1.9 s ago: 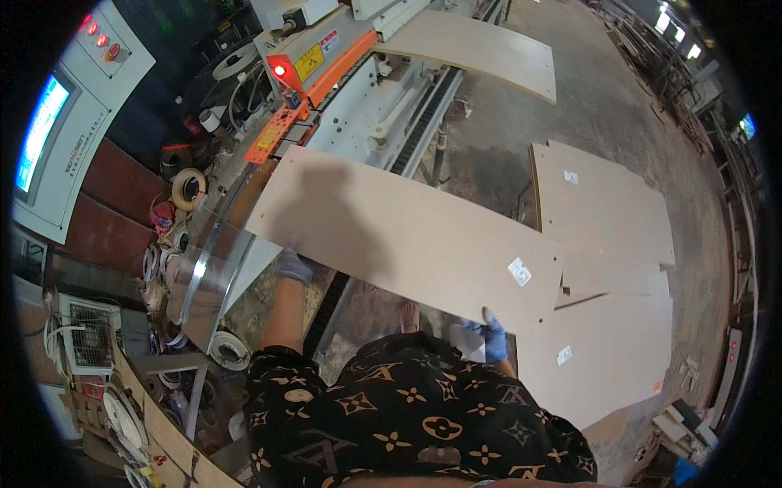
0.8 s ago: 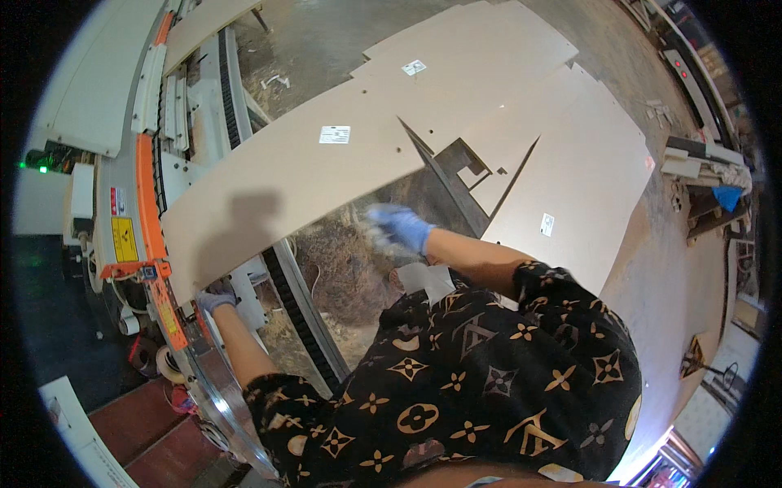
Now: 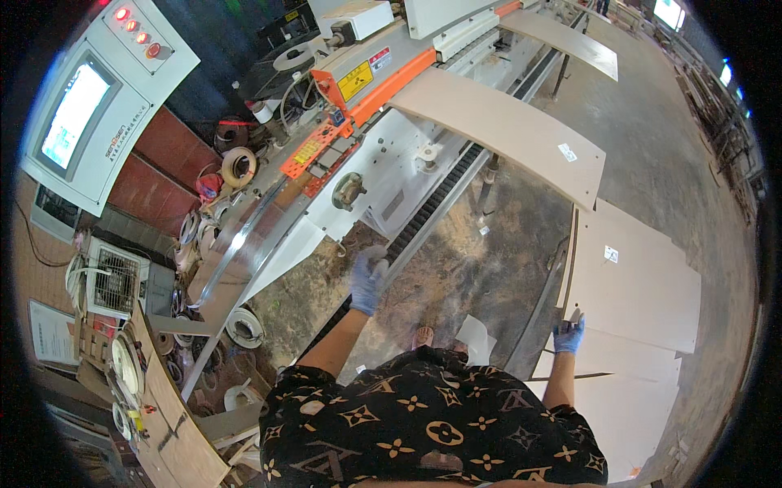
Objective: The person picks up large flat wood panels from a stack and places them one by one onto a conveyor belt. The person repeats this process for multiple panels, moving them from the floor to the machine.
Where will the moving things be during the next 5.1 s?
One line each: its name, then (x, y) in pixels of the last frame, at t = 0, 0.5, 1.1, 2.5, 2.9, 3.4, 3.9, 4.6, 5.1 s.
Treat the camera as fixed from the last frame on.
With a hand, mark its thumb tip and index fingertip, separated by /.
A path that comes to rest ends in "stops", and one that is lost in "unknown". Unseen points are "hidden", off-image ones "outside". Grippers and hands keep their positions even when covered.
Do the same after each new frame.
long beige wood panel: (635, 281) (585, 277) (448, 265) (478, 197) (556, 41) stops
long beige wood panel: hidden hidden (631, 270) (631, 270) (641, 267) (620, 293) (501, 283) (388, 266) (402, 238)
left hand: (384, 260)/(380, 249) (493, 304)/(492, 299) (298, 242)/(299, 238) (325, 167)/(339, 171) (390, 241)/(389, 229) (496, 307)/(498, 302) (335, 245)/(343, 241) (303, 236)/(307, 232) (306, 220)/(313, 218)
right hand: (578, 310)/(572, 315) (526, 319)/(514, 319) (550, 358)/(538, 349) (492, 294)/(492, 285) (574, 268)/(564, 272) (522, 322)/(511, 313) (567, 360)/(558, 346) (466, 362)/(448, 353) (475, 337)/(462, 331)

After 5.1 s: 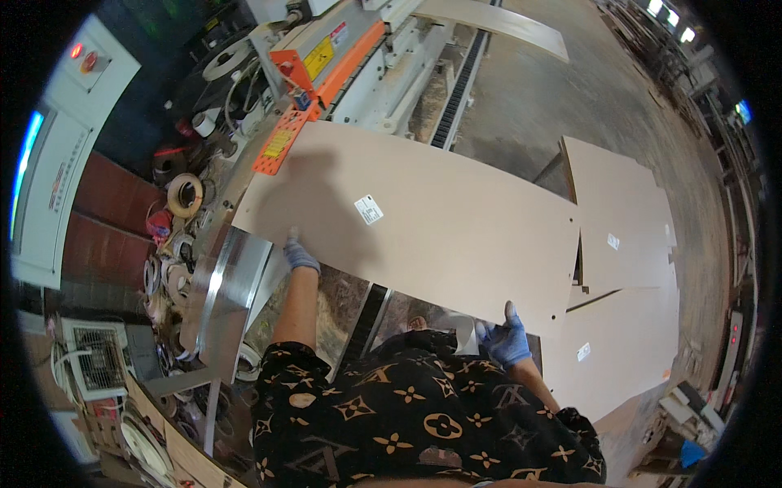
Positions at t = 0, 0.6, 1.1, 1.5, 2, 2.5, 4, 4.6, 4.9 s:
long beige wood panel: (415, 220) (463, 158) (567, 32) stops
squarish beige wood panel: (617, 220) (617, 220) (618, 208) (606, 220) (562, 248) (430, 280) (421, 156) (467, 89) (467, 89)
large beige panel with drilled holes: (617, 348) (617, 348) (617, 348) (617, 348) (617, 348) (617, 348) (617, 348) (600, 350) (578, 356)
left hand: (290, 225)/(296, 223) (314, 152)/(325, 155) (459, 222)/(460, 212) (512, 253)/(505, 262) (454, 276)/(449, 275) (276, 331)/(290, 323) (357, 249)/(333, 235) (513, 383)/(512, 374) (485, 385)/(483, 378)
right hand: (512, 303)/(493, 302) (539, 240)/(521, 241) (577, 265)/(566, 264) (558, 284)/(553, 277) (621, 317)/(610, 325) (555, 326)/(547, 320) (556, 380)/(561, 382) (519, 414)/(507, 414) (516, 414)/(505, 408)

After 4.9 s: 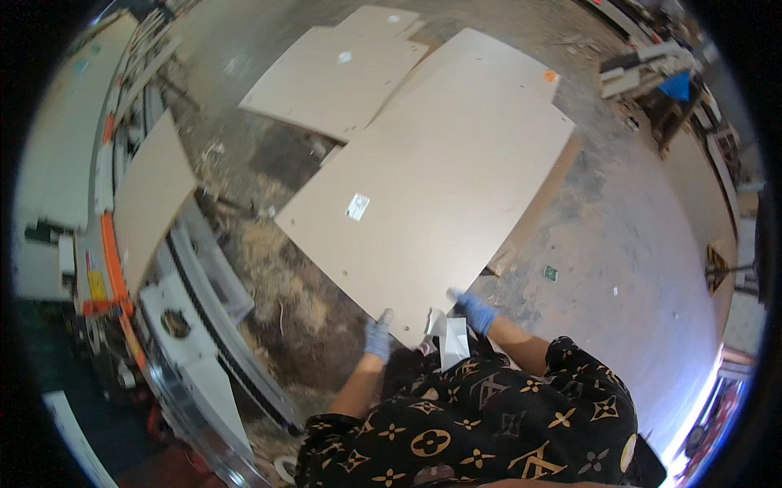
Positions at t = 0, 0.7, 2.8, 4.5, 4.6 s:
large beige panel with drilled holes: (428, 195) (290, 398) (137, 79) stops
large beige panel with orange sticker: (489, 59) (489, 59) (450, 134) (287, 364) (282, 365)
left hand: (390, 312)/(390, 306) (246, 447)/(240, 451) (282, 275)/(270, 267) (248, 446)/(239, 450) (252, 446)/(240, 450)
right hand: (454, 292)/(444, 298) (477, 296)/(461, 299) (469, 244)/(482, 246) (462, 284)/(446, 288) (450, 291)/(438, 294)

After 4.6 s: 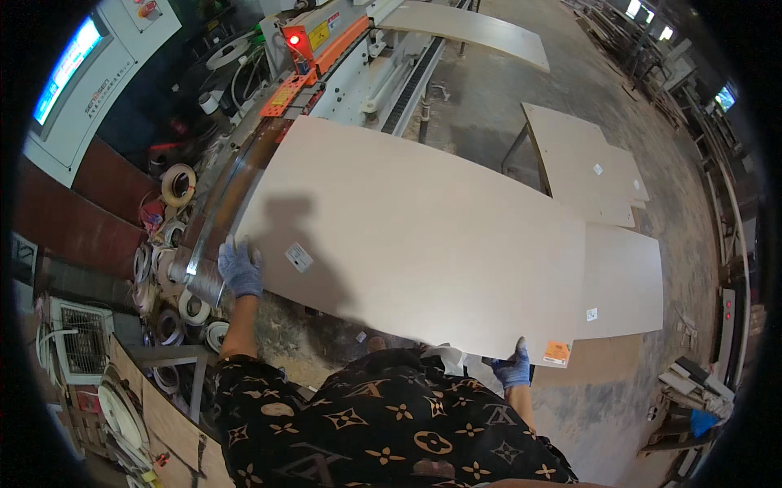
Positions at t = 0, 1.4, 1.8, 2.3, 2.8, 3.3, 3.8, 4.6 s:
large beige panel with orange sticker: (415, 242) (452, 130) (484, 54) stops
large beige panel with white label: (621, 279) (621, 279) (599, 256) (598, 269) (560, 279) (457, 278) (408, 272) (423, 181)
left hand: (258, 249)/(242, 238) (286, 137)/(297, 145) (341, 133)/(338, 130) (432, 248)/(436, 246) (456, 316)/(453, 314) (284, 249)/(284, 252) (238, 259)/(219, 261) (271, 207)/(269, 210)
right hand: (524, 337)/(511, 331) (493, 183)/(485, 190) (529, 306)/(523, 316) (535, 324)/(527, 323) (482, 340)/(464, 336) (526, 366)/(516, 353) (493, 351)/(482, 346) (455, 268)/(442, 271)

